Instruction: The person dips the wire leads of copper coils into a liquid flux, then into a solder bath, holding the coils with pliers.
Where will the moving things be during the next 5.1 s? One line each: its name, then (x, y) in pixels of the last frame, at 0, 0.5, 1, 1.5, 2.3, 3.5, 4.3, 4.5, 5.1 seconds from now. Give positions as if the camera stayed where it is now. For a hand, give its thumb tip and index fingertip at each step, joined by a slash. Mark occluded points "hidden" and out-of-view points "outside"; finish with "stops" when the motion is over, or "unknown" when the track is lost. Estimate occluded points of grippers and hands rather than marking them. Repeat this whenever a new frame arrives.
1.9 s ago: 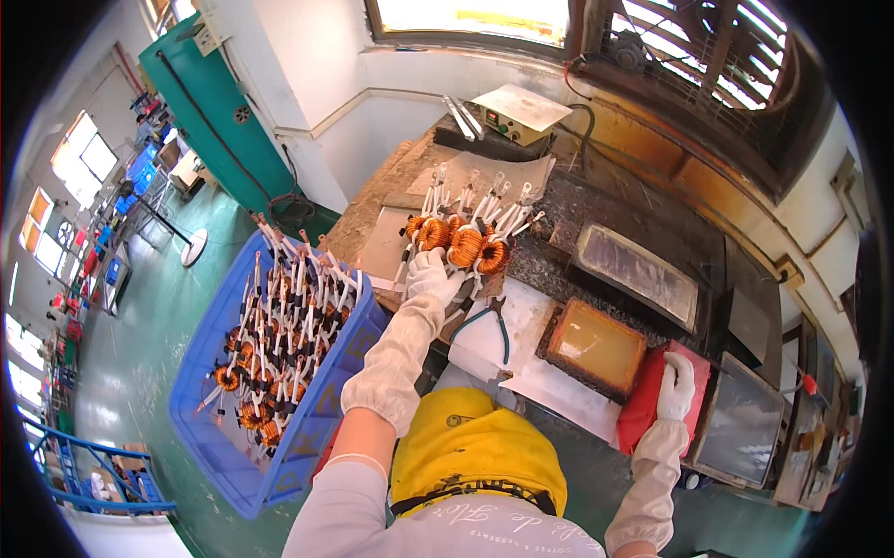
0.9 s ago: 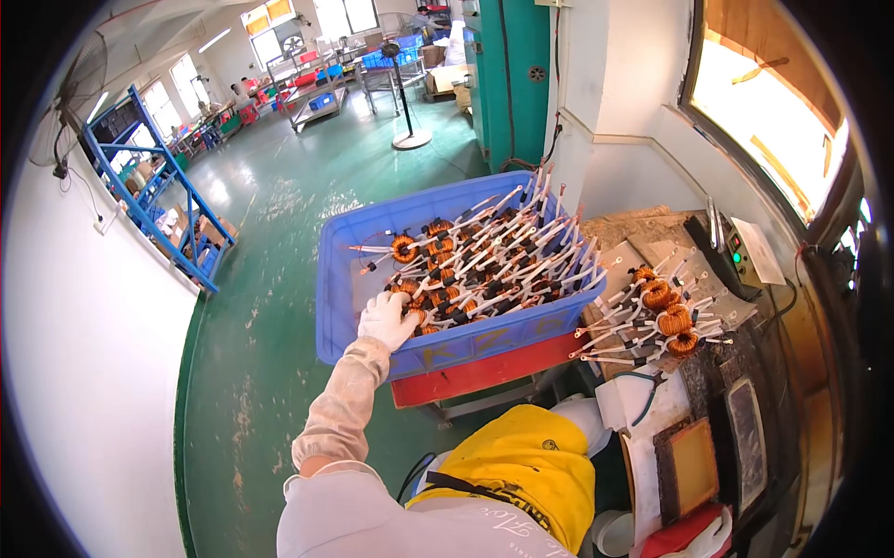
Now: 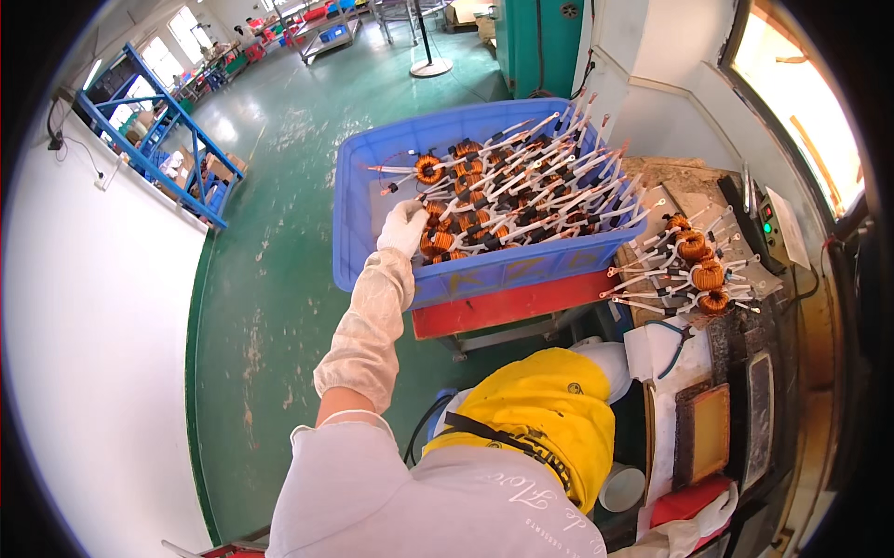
copper coil with white wire leads: (432, 215) (438, 216) (437, 220) (438, 216) (519, 223) (670, 435) (676, 441) (670, 446) (672, 452)
left hand: (425, 214)/(419, 205) (444, 207)/(427, 194) (439, 203)/(428, 200) (434, 202)/(426, 198) (519, 199)/(509, 194) (634, 364)/(646, 345) (646, 381)/(656, 369) (655, 390)/(667, 385) (662, 408)/(679, 395)
right hand: (727, 493)/(733, 484) (732, 490)/(732, 484) (750, 449)/(753, 443) (727, 489)/(732, 483) (702, 453)/(709, 441) (653, 434)/(670, 418) (656, 436)/(677, 421) (647, 437)/(670, 427) (656, 444)/(666, 426)

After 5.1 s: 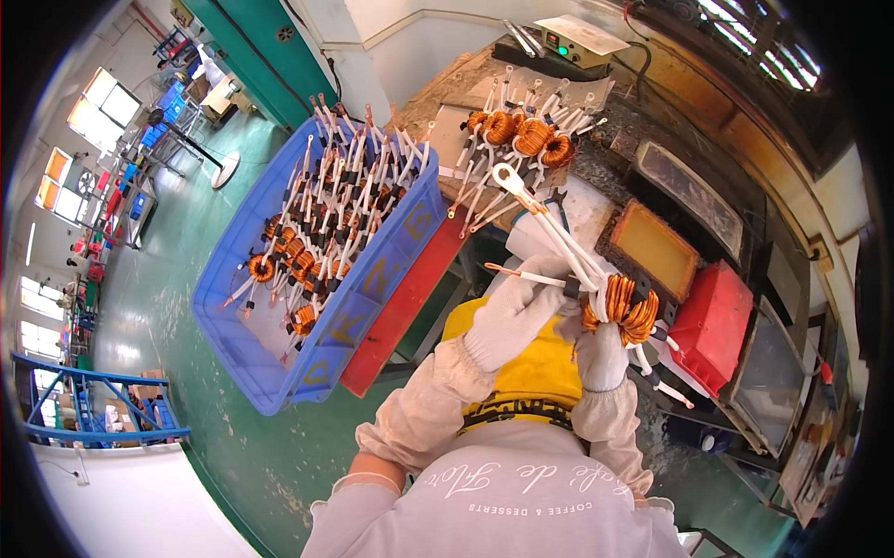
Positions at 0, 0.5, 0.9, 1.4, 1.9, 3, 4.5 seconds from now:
copper coil with white wire leads: (622, 308) (641, 302) (712, 296) (728, 288) (722, 283) (727, 284) (739, 252)
left hand: (563, 292)/(573, 264) (563, 282)/(577, 263) (504, 291)/(517, 281) (384, 239)/(371, 225) (387, 237)/(367, 232) stops
right hand: (603, 314)/(601, 290) (633, 318)/(613, 294) (708, 301)/(706, 290) (724, 291)/(724, 286) (717, 288)/(718, 284) (723, 286)/(721, 283) (737, 245)/(737, 252)

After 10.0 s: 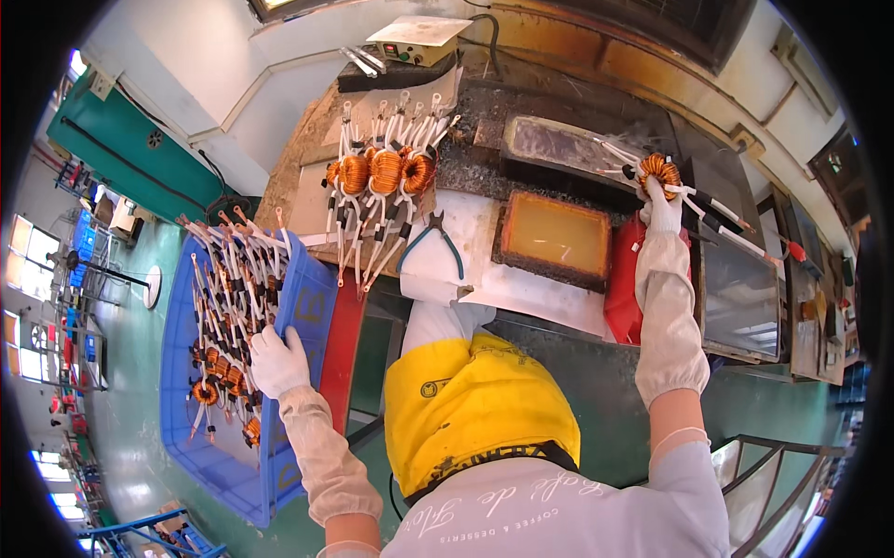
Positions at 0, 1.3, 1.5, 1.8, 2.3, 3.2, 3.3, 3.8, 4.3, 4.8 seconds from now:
copper coil with white wire leads: (657, 176) (658, 178) (659, 178) (661, 177) (665, 181) (676, 183) (687, 190) (699, 220) (613, 202) (553, 177)
right hand: (651, 175)/(654, 175) (650, 177)/(654, 176) (650, 177)/(656, 176) (651, 177)/(656, 177) (656, 178)/(663, 181) (665, 180)/(670, 183) (675, 184)/(677, 184) (715, 223)/(704, 204) (638, 211)/(617, 203) (587, 201)/(552, 195)

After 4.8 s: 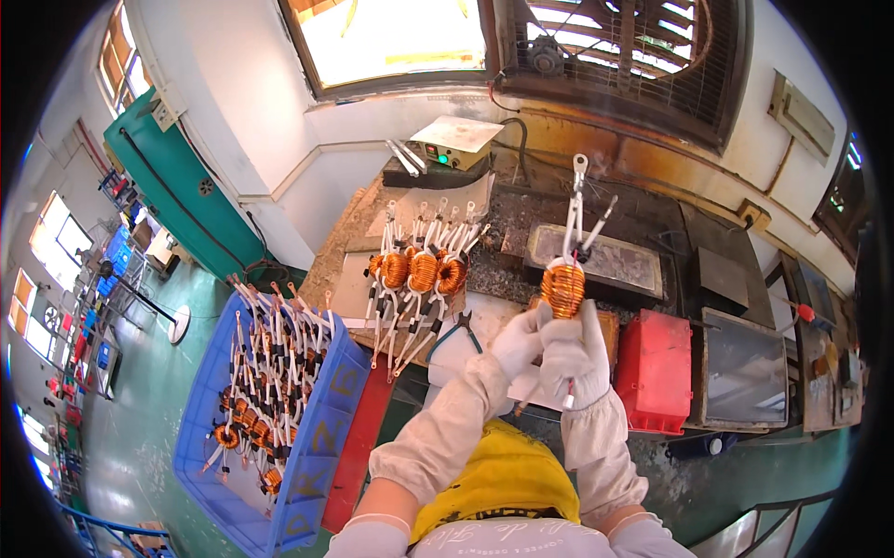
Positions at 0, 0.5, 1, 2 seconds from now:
copper coil with white wire leads: (563, 287) (522, 270) (534, 266) (536, 279)
left hand: (563, 332)/(569, 317) (530, 307)/(541, 307) (537, 301)/(537, 310) (535, 316)/(532, 312)
right hand: (590, 307)/(560, 304) (538, 348)/(540, 339) (567, 242)/(549, 199) (546, 263)/(547, 217)

